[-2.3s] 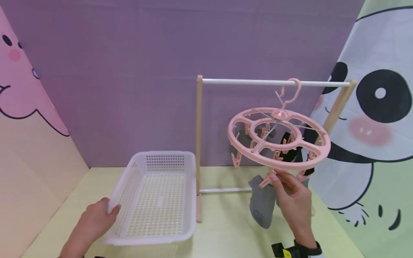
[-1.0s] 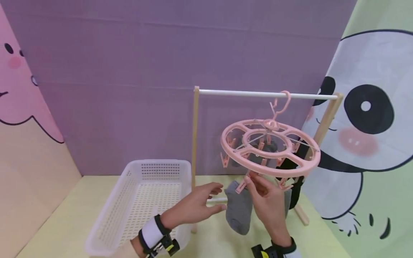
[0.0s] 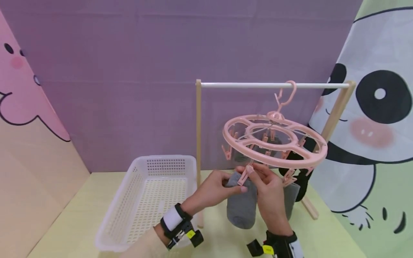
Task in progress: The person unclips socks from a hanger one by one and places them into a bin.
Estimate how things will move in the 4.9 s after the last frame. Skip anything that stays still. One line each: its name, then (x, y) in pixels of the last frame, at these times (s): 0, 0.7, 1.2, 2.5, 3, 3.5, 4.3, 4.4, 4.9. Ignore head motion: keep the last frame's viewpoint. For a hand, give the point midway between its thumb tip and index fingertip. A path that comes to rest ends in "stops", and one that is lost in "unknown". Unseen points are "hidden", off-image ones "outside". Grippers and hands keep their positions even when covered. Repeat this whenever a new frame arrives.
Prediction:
gray sock: (241, 203) (240, 205) (230, 206) (180, 179) (175, 189) (176, 204) (172, 197) stops
left hand: (244, 189) (238, 191) (234, 190) (181, 164) (175, 175) (179, 188) (177, 180) (177, 181) (176, 177)

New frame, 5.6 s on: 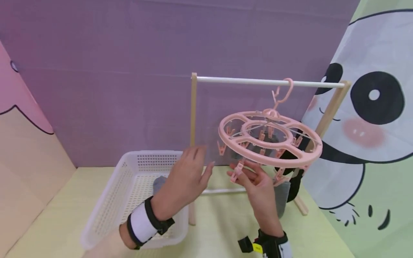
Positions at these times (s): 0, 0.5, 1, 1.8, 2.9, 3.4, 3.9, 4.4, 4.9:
gray sock: (282, 197) (282, 197) (282, 197) (282, 197) (282, 197) (282, 197) (282, 197) (240, 195) (238, 193)
left hand: (213, 156) (258, 158) (246, 152) (238, 145) (228, 139) (224, 141) (233, 175) (244, 185) (241, 190)
right hand: (239, 165) (238, 167) (234, 168) (274, 177) (243, 165) (240, 166) (243, 166) (242, 168) (247, 169)

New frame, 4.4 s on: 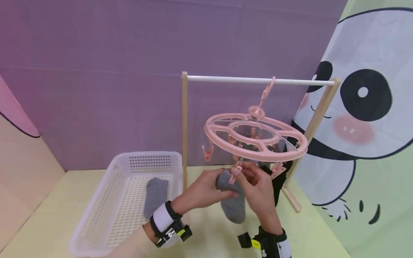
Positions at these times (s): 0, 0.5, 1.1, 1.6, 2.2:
gray sock: (232, 196) (230, 195) (229, 202) (226, 202) hidden
left hand: (238, 184) (235, 190) (230, 191) (230, 191) unknown

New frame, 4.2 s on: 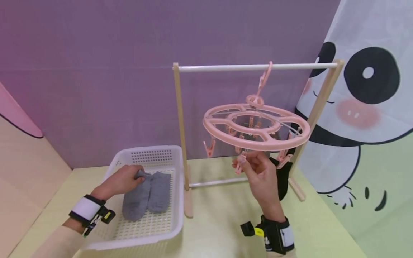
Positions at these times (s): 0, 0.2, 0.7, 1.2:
left hand: (146, 180) (145, 179) (145, 176) (152, 167)

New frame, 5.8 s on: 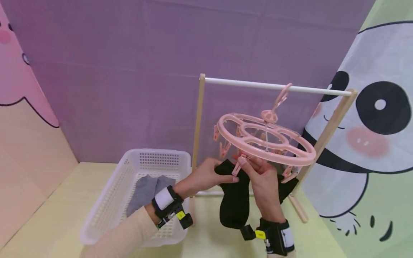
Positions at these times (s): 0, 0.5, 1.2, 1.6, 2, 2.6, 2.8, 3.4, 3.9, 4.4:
black sock: (234, 195) (234, 190) (232, 190) (224, 192) (214, 189) (181, 170) (174, 177) (150, 197) (140, 198) (140, 199)
left hand: (237, 179) (237, 179) (231, 180) (227, 180) (213, 178) (181, 161) (175, 166) (154, 184) (152, 179) (148, 181)
right hand: (241, 155) (242, 154) (242, 155) (246, 156) (246, 158) stops

